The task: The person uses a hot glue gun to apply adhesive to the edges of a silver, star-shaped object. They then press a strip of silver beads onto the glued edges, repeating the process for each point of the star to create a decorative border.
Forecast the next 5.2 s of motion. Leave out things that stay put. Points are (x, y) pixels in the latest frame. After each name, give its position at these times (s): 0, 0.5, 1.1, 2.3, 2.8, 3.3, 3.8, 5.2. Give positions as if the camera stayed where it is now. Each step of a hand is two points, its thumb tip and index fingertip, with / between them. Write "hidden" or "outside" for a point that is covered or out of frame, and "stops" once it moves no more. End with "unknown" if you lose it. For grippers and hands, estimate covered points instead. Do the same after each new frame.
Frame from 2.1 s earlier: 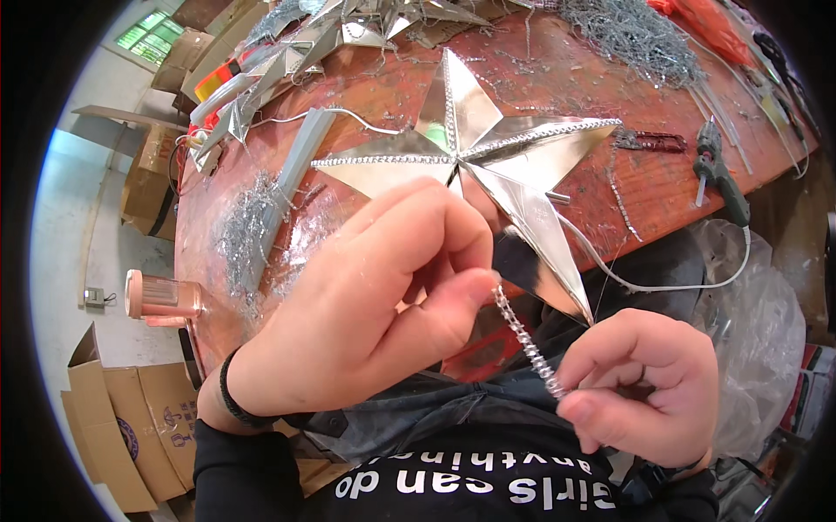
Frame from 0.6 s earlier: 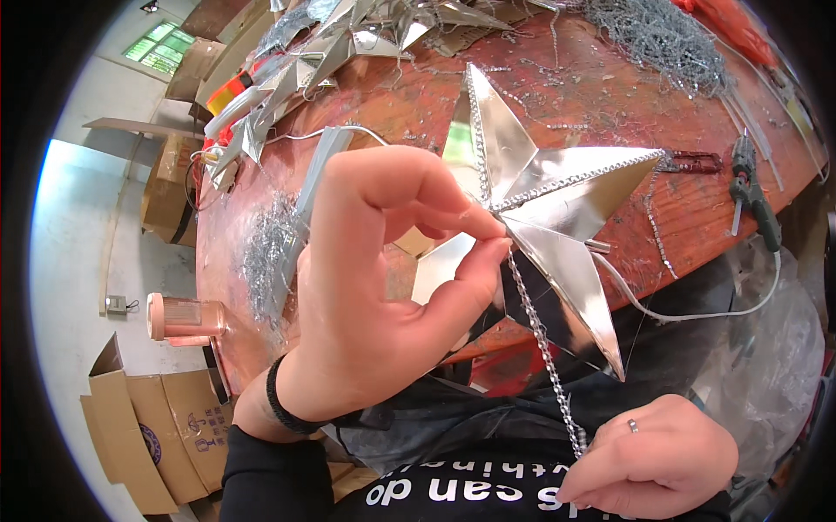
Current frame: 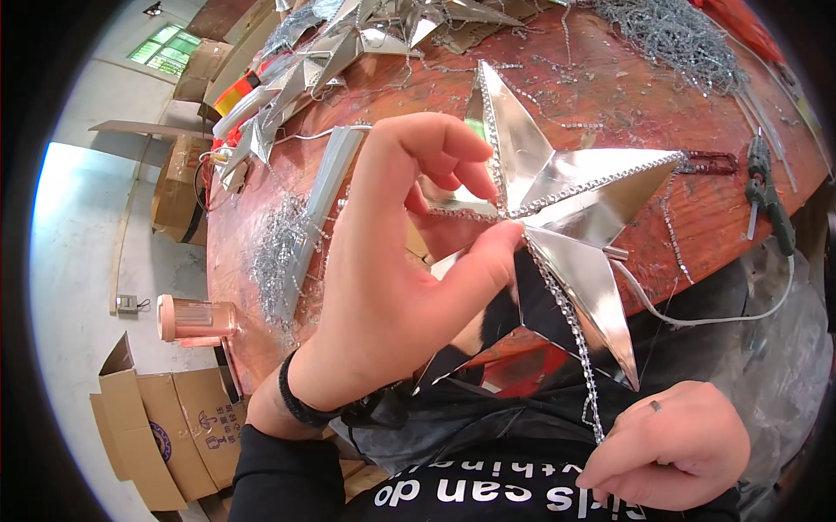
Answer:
silver five-pointed star: (509, 218) (515, 243) (519, 246) (509, 243) (511, 239) (510, 239) (527, 240) (526, 235)
silver bead strip: (575, 326) (613, 314) (609, 317) (604, 313) (620, 313) (603, 305) (600, 287) (622, 304)
left hand: (492, 234)/(473, 154) (487, 305)/(485, 229) (515, 356)/(501, 252) (494, 307)/(497, 241) (506, 320)/(496, 240) (511, 324)/(504, 238) (512, 316)/(507, 236) (521, 322)/(510, 243)
right hand: (598, 482)/(584, 482) (707, 419)/(716, 375) (687, 390)/(702, 362) (689, 367)/(702, 350) (702, 335)/(682, 261) (673, 347)/(662, 264) (683, 346)/(665, 283) (787, 196)/(790, 170)

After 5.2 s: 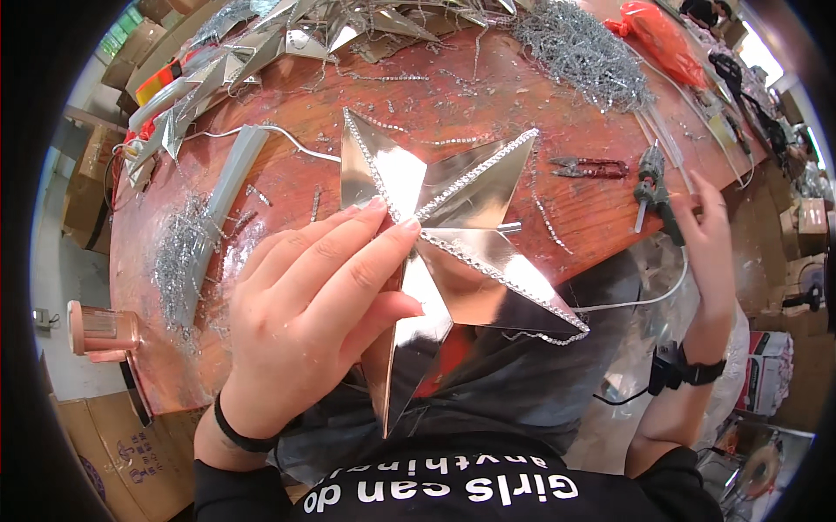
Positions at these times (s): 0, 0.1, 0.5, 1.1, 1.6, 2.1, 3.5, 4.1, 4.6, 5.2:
silver five-pointed star: (415, 226) (414, 226) (416, 226) (440, 216) stops
silver bead strip: (509, 283) (509, 282) (507, 275) (508, 187) stops
dark green hot glue gun: (654, 191) (653, 186) (676, 188) (492, 282) (493, 276) (491, 308) (486, 445) (537, 487) (636, 204) (636, 214)
left hand: (413, 305)/(401, 230) (416, 310)/(398, 229) (410, 309)/(370, 232) (188, 186)/(197, 167) (208, 201)/(230, 198) (242, 203)/(243, 198) (246, 208)/(237, 207) (256, 188)/(260, 182) (292, 270)/(277, 271) (246, 312)/(242, 312)
right hand: (681, 196)/(688, 175) (662, 201)/(668, 177) (679, 213)/(689, 190) (626, 436)/(620, 272) (596, 468)/(605, 266) (573, 455)/(610, 295) (517, 447)/(565, 409) (575, 451)/(591, 428) (646, 231)/(659, 200) (686, 424)/(728, 361)

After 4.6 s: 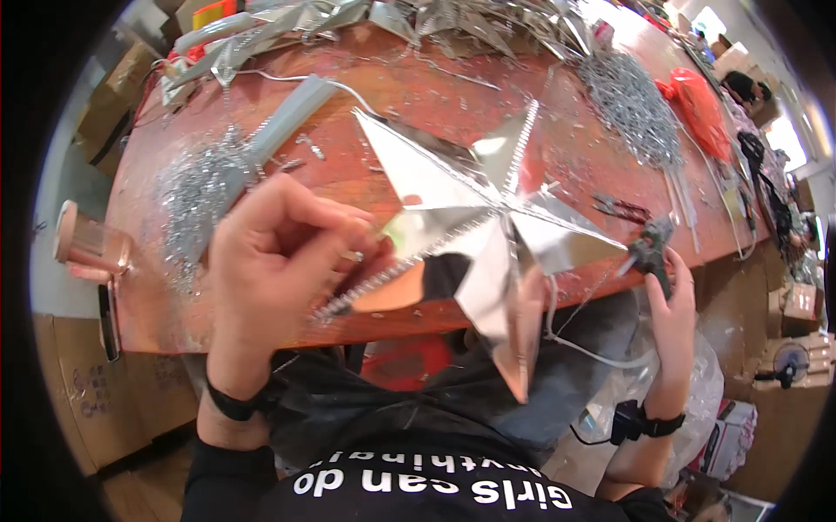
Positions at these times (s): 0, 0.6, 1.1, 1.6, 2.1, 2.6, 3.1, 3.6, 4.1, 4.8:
silver bead strip: hidden hidden hidden hidden hidden hidden (599, 460) (632, 426) (605, 400) (607, 361)
left hand: (358, 226)/(342, 223) (277, 261)/(273, 260) (310, 321)/(315, 311) (313, 305)/(321, 283) (288, 162)/(296, 136) unknown
right hand: (655, 276)/(671, 252) (683, 433)/(722, 382) (673, 456)/(703, 382) (674, 433)/(686, 372) (673, 433)/(680, 378) (697, 464)/(720, 404) (578, 496)/(594, 423) (661, 424)/(633, 437) (637, 420)/(634, 434) (676, 367)/(654, 404)

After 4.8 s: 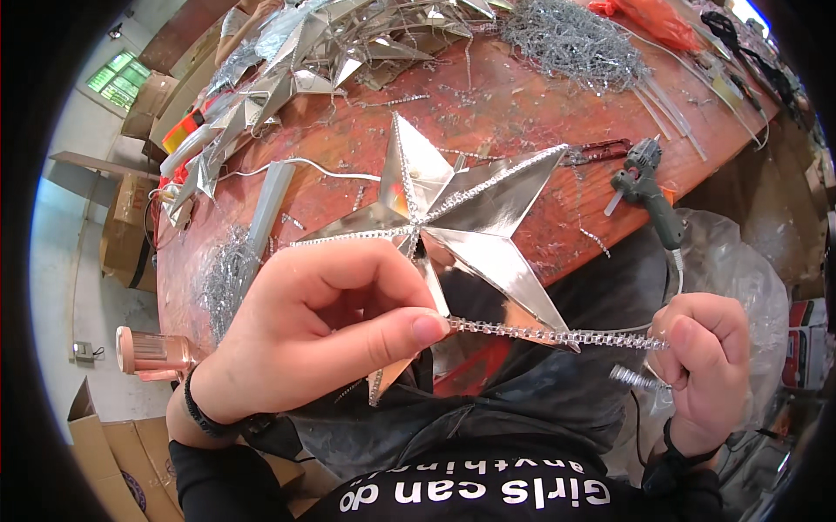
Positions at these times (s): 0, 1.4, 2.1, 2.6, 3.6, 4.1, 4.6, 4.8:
silver bead strip: (494, 181) (495, 181) (480, 181) (479, 178) stops
silver bead strip: (555, 337) (497, 316) (522, 281) (520, 289) (511, 286) stops
left hand: (428, 328)/(422, 328) (412, 240)/(393, 226) (391, 293)/(395, 245) (422, 325)/(405, 245) (426, 304)/(408, 241) stops
right hand: (675, 314)/(669, 362) (567, 407)/(594, 407) (628, 337)/(637, 348) (619, 345)/(631, 356) (607, 337)/(623, 369) (608, 337)/(606, 356) (587, 311)/(565, 241) (588, 312)/(565, 241)

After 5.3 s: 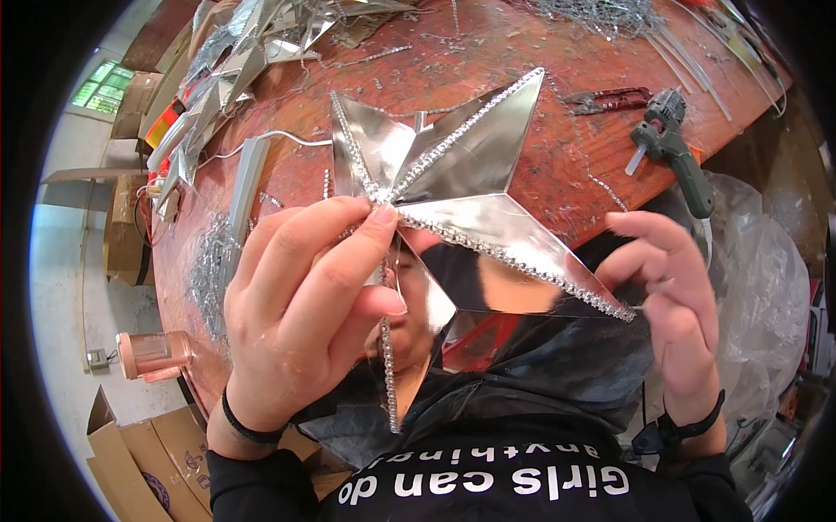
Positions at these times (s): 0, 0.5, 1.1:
silver bead strip: (516, 264) (498, 255) (512, 266)
left hand: (403, 288)/(386, 218) (406, 290)/(385, 218) (384, 269)/(379, 221)
right hand: (650, 310)/(615, 215) (574, 320)/(540, 273) (690, 206)/(681, 162)

